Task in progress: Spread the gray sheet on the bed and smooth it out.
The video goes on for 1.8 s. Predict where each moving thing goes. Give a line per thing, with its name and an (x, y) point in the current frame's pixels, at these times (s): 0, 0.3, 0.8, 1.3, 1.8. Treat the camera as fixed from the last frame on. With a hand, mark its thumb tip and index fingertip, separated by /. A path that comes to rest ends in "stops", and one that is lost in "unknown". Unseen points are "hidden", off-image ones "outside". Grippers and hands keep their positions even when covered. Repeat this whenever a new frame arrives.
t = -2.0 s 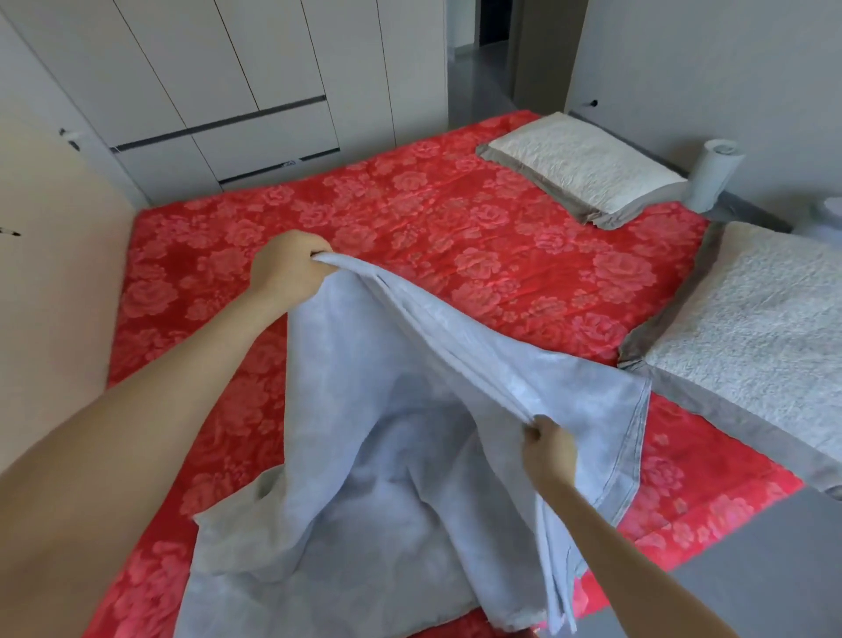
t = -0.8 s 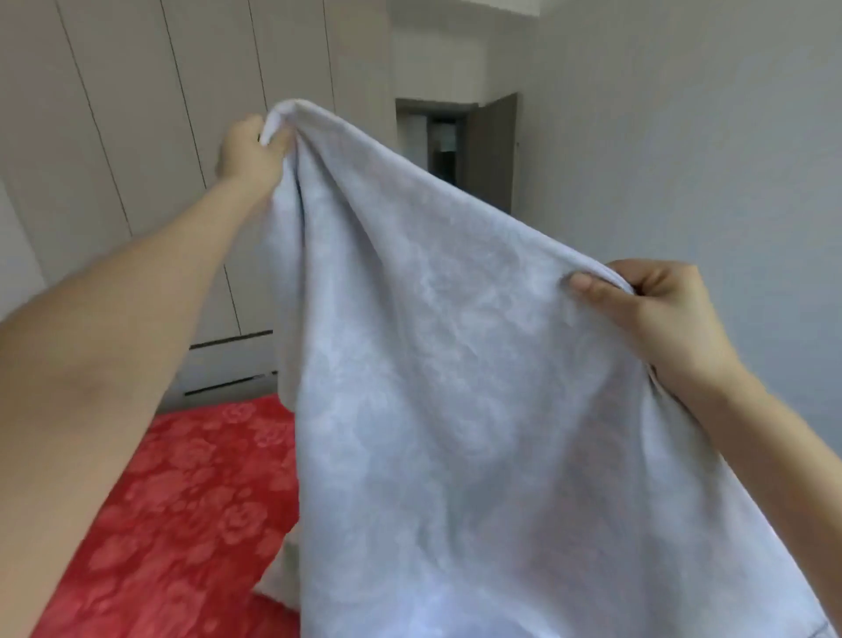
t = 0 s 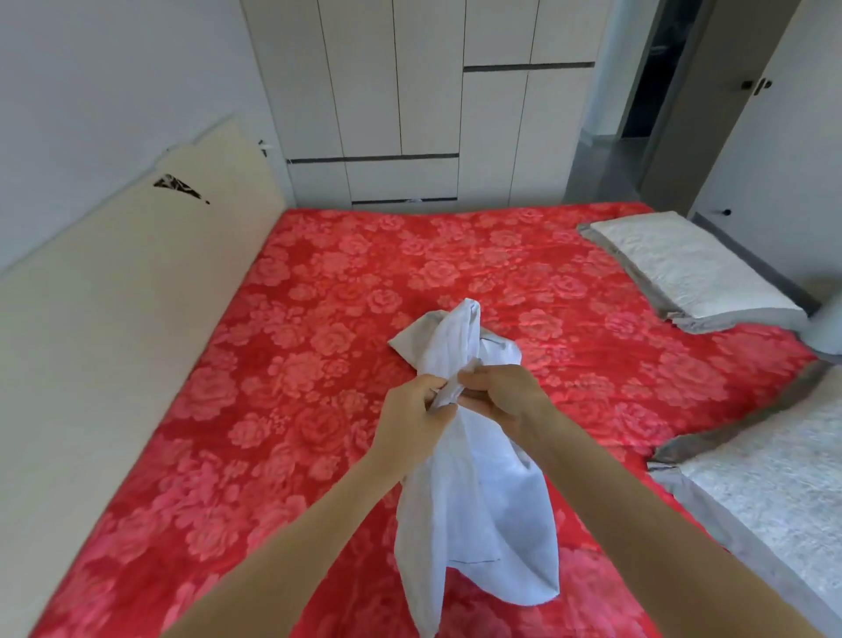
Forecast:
gray patterned bed sheet: (471, 467) (508, 486) (499, 431) (479, 429) (457, 341)
left hand: (449, 403)/(449, 404) (471, 420)/(476, 436) (142, 481)/(130, 489) (472, 250)/(458, 257) (412, 61)/(400, 65)
right hand: (457, 378)/(452, 383) (492, 414)/(492, 420) (708, 314)/(712, 311) (477, 205)/(491, 210) (547, 350)/(544, 354)

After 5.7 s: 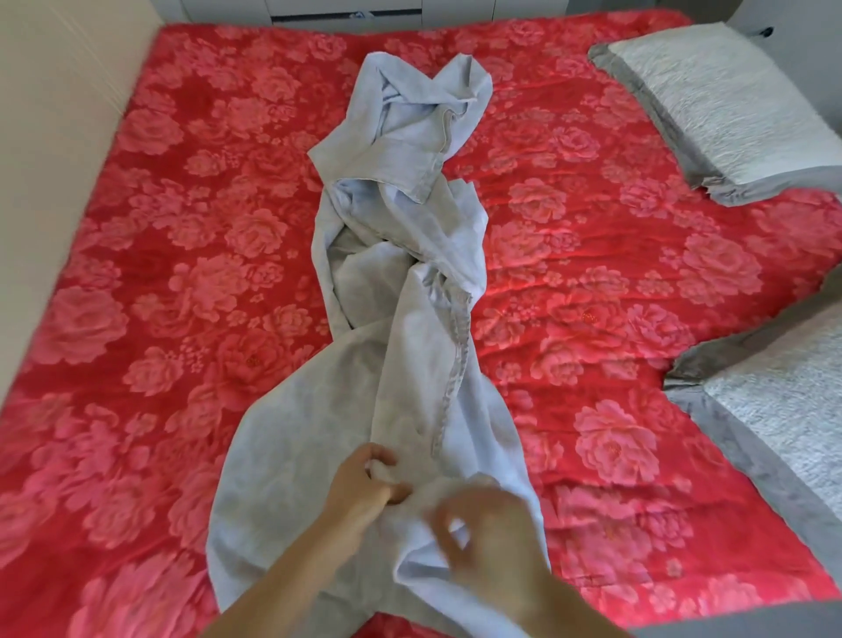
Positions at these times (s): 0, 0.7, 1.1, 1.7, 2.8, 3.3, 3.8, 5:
gray patterned bed sheet: (401, 362) (371, 399) (387, 407) outside hidden (496, 267) outside (413, 279)
left hand: (414, 492)/(399, 467) (357, 480)/(337, 517) (327, 472)/(339, 500) outside unknown
right hand: (414, 546)/(439, 538) (331, 550)/(313, 559) (398, 518)/(401, 534) outside unknown

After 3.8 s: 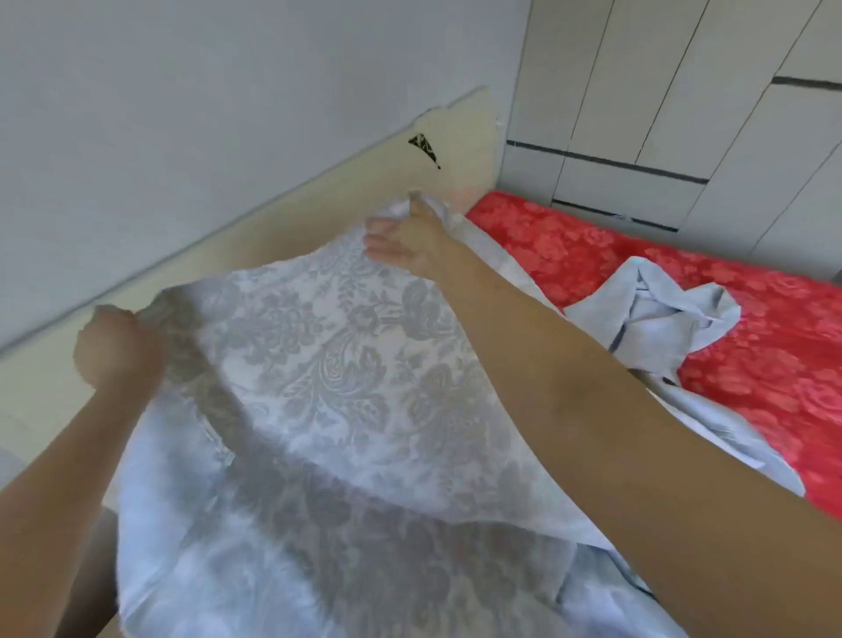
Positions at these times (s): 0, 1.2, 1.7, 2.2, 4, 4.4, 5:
gray patterned bed sheet: (382, 447) (621, 437) (637, 422) (605, 411) (333, 471) (305, 480) (375, 481)
left hand: (163, 324)/(157, 339) (600, 483)/(612, 467) unknown
right hand: (386, 222)/(379, 224) (682, 540)/(692, 523) outside (786, 457)/(792, 455) (409, 348)/(421, 348) (301, 384)/(299, 362) outside/(371, 625)

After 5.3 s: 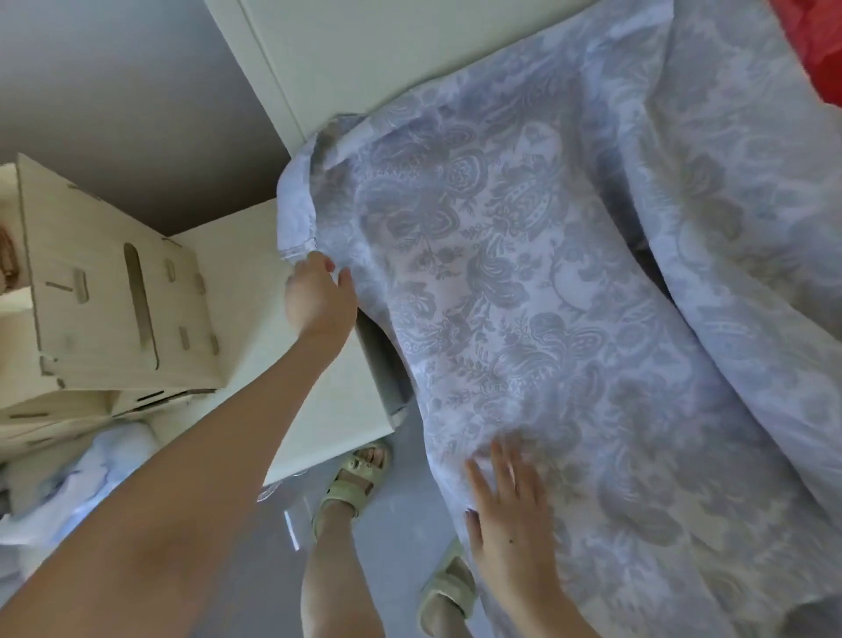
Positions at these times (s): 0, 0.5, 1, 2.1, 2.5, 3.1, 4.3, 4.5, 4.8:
gray patterned bed sheet: (605, 316) (632, 372) (638, 415) (561, 354) (553, 352) (540, 313) (516, 249) (547, 275) (578, 317)
left hand: (338, 264)/(330, 267) (315, 161)/(288, 154) (317, 144)/(304, 164) (360, 149)/(336, 155) (283, 150)/(278, 155) (325, 173)/(325, 186) (323, 193)/(351, 211) (367, 206)/(398, 254) unknown
right hand: (464, 511)/(474, 460) (497, 533)/(486, 544) (495, 604)/(501, 616) (527, 384)/(525, 415) (393, 445)/(391, 478) (458, 202)/(474, 189) (405, 338)/(400, 307) (440, 466)/(438, 443) unknown

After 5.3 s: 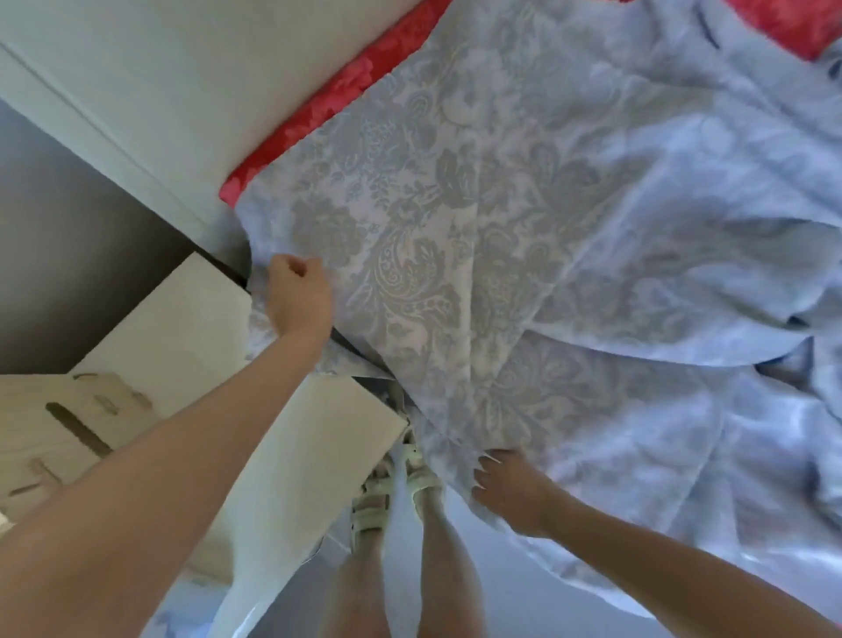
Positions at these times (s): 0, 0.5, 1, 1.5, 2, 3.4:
gray patterned bed sheet: (579, 289) (624, 233) stops
left hand: (310, 260)/(313, 272) (709, 405)/(699, 396) outside outside outside outside
right hand: (510, 503)/(507, 502) outside outside outside unknown

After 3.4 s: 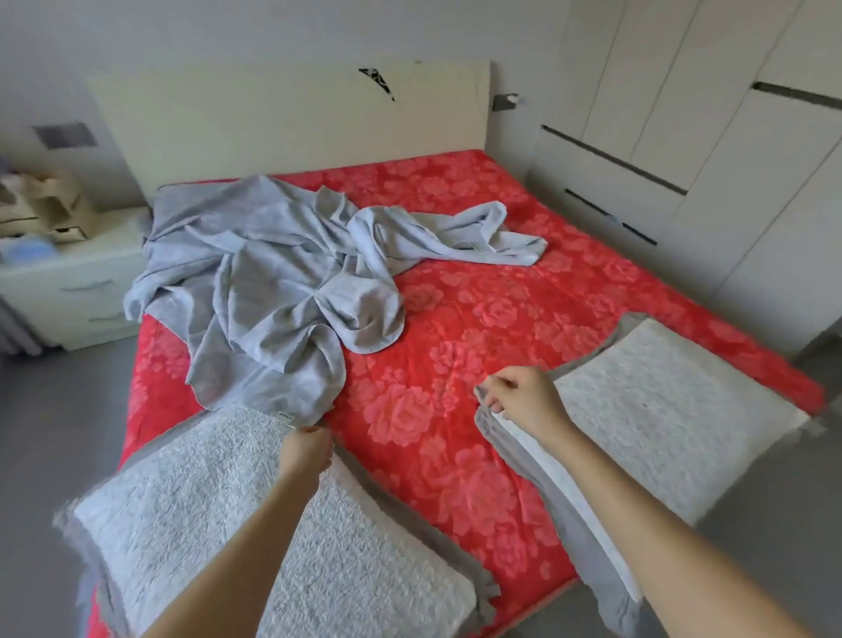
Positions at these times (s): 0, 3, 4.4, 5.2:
gray patterned bed sheet: (289, 276) (372, 434) (570, 231) (768, 233)
left hand: (322, 445)/(326, 443) (353, 538)/(318, 508) (596, 313)/(604, 311) (705, 275)/(722, 276)
right hand: (489, 379)/(486, 400) (625, 422)/(621, 427) (656, 235)/(656, 251) (785, 348)/(801, 360)

